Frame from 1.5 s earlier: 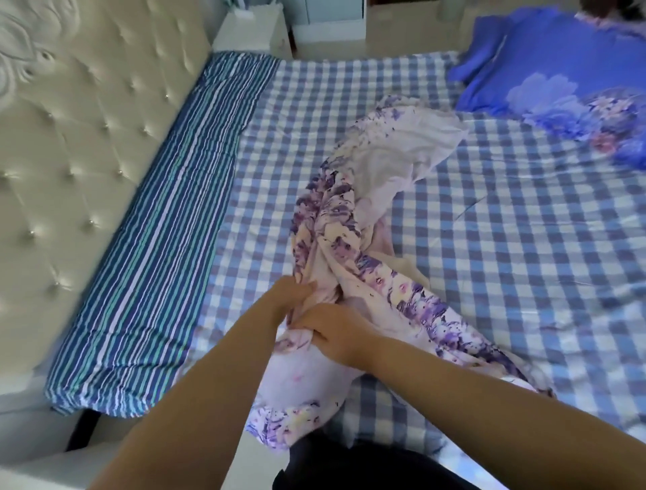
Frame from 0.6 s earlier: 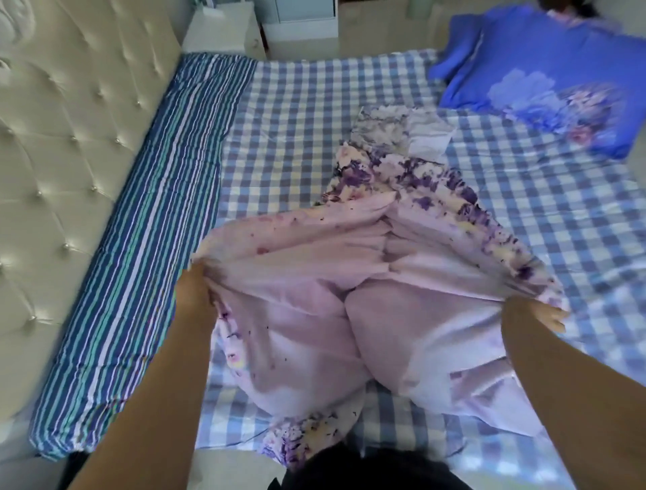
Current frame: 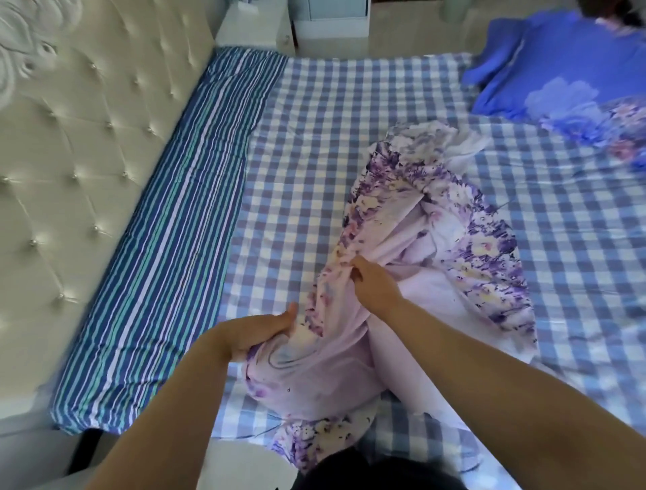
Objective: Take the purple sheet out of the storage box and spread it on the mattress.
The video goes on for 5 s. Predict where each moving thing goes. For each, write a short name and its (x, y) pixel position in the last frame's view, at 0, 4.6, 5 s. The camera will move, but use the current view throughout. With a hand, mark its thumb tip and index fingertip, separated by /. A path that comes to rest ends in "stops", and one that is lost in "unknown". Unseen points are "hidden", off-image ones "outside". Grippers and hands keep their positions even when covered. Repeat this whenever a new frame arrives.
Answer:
purple floral bed sheet: (404, 273) (388, 289) (445, 272)
left hand: (303, 304)/(308, 345) (289, 261)/(283, 264) (296, 180)/(296, 178)
right hand: (355, 268)/(349, 267) (491, 242)/(489, 239) outside

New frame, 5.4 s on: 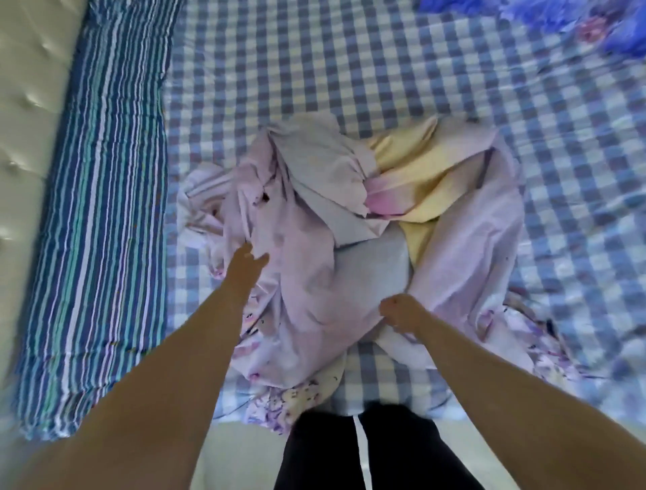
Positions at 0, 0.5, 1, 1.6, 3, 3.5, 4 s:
purple floral bed sheet: (363, 253) (331, 262) (285, 304) (197, 463) hidden (164, 386) outside
left hand: (256, 241)/(249, 229) (228, 394)/(228, 396) (197, 389)/(226, 384) outside unknown
right hand: (387, 301)/(387, 296) (313, 367)/(336, 369) (249, 415)/(241, 401) outside/(230, 484) unknown

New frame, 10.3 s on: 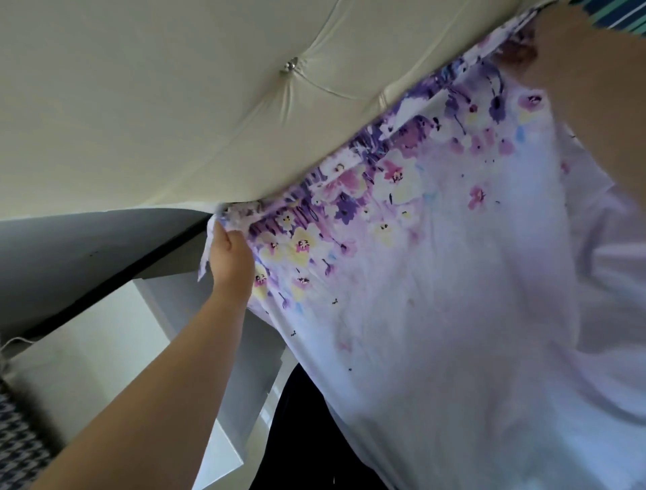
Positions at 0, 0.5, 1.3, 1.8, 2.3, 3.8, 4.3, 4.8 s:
purple floral bed sheet: hidden hidden (464, 286) (512, 325) (563, 446) outside outside outside

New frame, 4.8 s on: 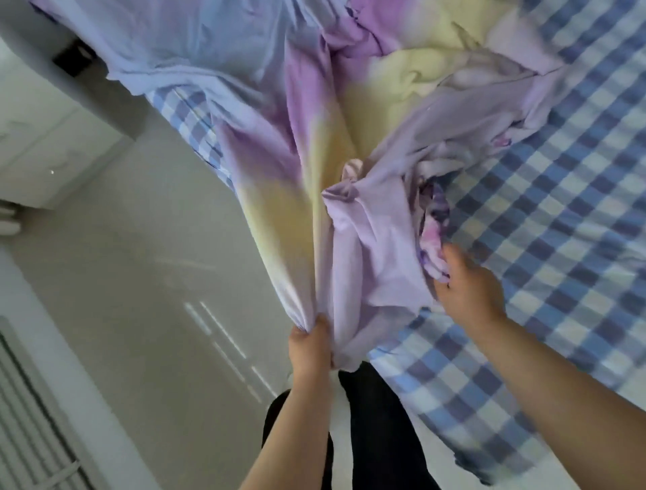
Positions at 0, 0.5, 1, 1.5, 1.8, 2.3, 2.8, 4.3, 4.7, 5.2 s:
purple floral bed sheet: (338, 131) (375, 271) (448, 327) (522, 363) (490, 387) (529, 417) (517, 352) (537, 297) (548, 314) outside
left hand: (324, 317)/(329, 324) (380, 424)/(388, 447) outside outside outside outside outside (576, 421)/(596, 429) (590, 406)/(594, 420) outside
right hand: (439, 269)/(440, 253) (504, 378)/(493, 380) (598, 479)/(571, 465) outside (579, 461)/(524, 464) outside (625, 445)/(616, 437) (632, 338)/(637, 342) (595, 368)/(607, 375) outside

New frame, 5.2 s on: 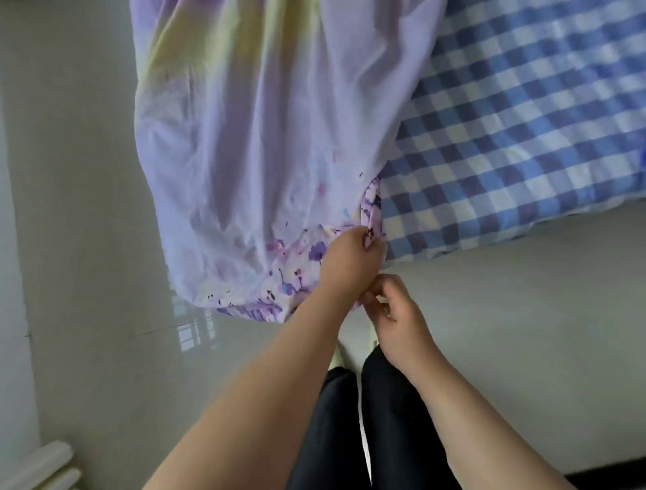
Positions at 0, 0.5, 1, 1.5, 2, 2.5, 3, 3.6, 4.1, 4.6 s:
purple floral bed sheet: (283, 131) (357, 121) (385, 129) (419, 99) (391, 51) (427, 48) (475, 45) (556, 6) outside outside
left hand: (385, 241)/(373, 256) (408, 293)/(406, 298) (469, 277)/(444, 268) (554, 163)/(529, 179) (519, 171)/(512, 192) (579, 164)/(545, 179) (628, 156)/(608, 161) outside/(636, 155) outside/(640, 48) outside
right hand: (372, 287)/(368, 290) (536, 127)/(500, 129) (538, 258)/(545, 258) (525, 199)/(524, 205) (509, 103)/(497, 135) outside (625, 88)/(608, 104) outside outside outside

